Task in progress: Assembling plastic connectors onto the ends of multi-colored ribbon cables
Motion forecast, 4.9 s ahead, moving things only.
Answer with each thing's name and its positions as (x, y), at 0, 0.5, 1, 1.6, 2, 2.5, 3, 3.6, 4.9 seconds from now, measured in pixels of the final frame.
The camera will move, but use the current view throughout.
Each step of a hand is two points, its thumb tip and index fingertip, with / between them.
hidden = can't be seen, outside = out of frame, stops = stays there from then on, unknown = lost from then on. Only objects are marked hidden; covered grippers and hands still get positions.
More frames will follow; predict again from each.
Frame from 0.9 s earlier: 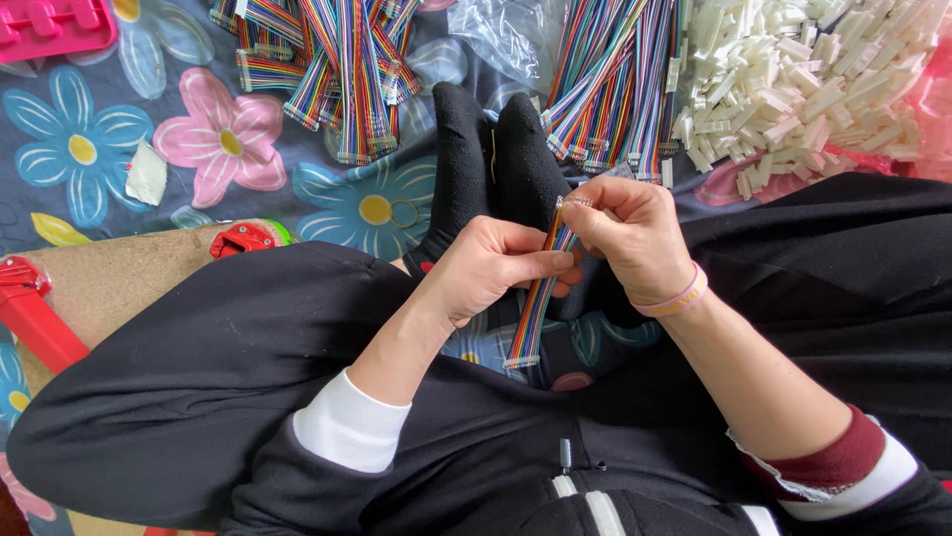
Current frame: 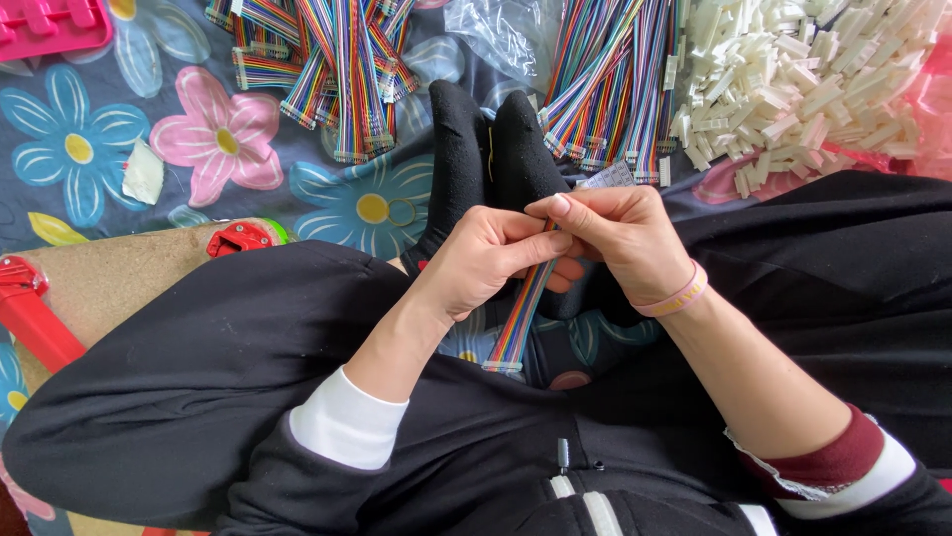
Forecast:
rainbow ribbon cable: (528, 295) (519, 287) (505, 265) (495, 257) (495, 265) (496, 264) (476, 280) (468, 284) (475, 276)
white plastic connector: hidden hidden hidden (576, 208) (584, 214) (573, 224) (561, 234) (557, 243) (566, 236)
white plastic connector: hidden hidden (612, 235) (590, 246) (600, 259) (609, 260) (613, 261) (608, 266) (603, 263)
left hand: (573, 240)/(579, 246) (574, 231)/(581, 240) (563, 226)/(567, 229) (550, 224)/(556, 229) (557, 242)/(562, 247) (555, 245)/(561, 245) (544, 264)/(546, 270) (540, 266)/(539, 274) (545, 247)/(547, 250)
right hand: (538, 205)/(529, 217) (570, 182)/(555, 198) (593, 173)/(549, 197) (568, 221)/(548, 180) (563, 221)/(558, 213) (564, 234)/(551, 209) (572, 242)/(563, 236) (568, 252)/(555, 244) (572, 236)/(555, 221)

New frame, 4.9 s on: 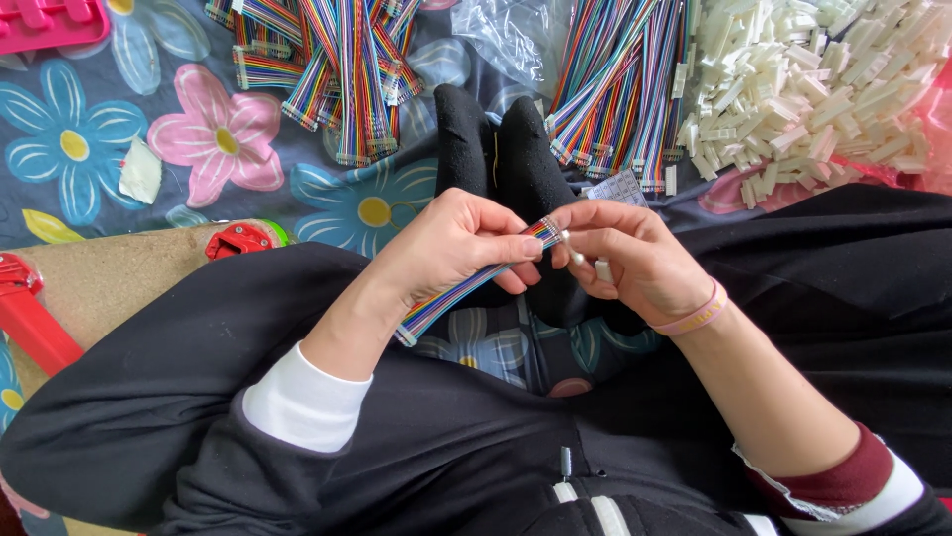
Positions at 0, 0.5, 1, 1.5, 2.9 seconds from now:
rainbow ribbon cable: (473, 280) (500, 292) (517, 272) (506, 266) (500, 270)
white plastic connector: (565, 241) (567, 234) (570, 228) (572, 221) (558, 240)
white plastic connector: (602, 270) (606, 265) (604, 260) (588, 254) (606, 278)
left hand: (545, 253)/(547, 256) (570, 252)/(573, 253) (571, 234)/(575, 242) (559, 234)/(566, 237) (560, 263)/(569, 273)
right hand: (572, 242)/(554, 226) (568, 211)/(559, 218) (579, 198)/(566, 214) (570, 232)/(559, 185) (572, 257)/(547, 242)

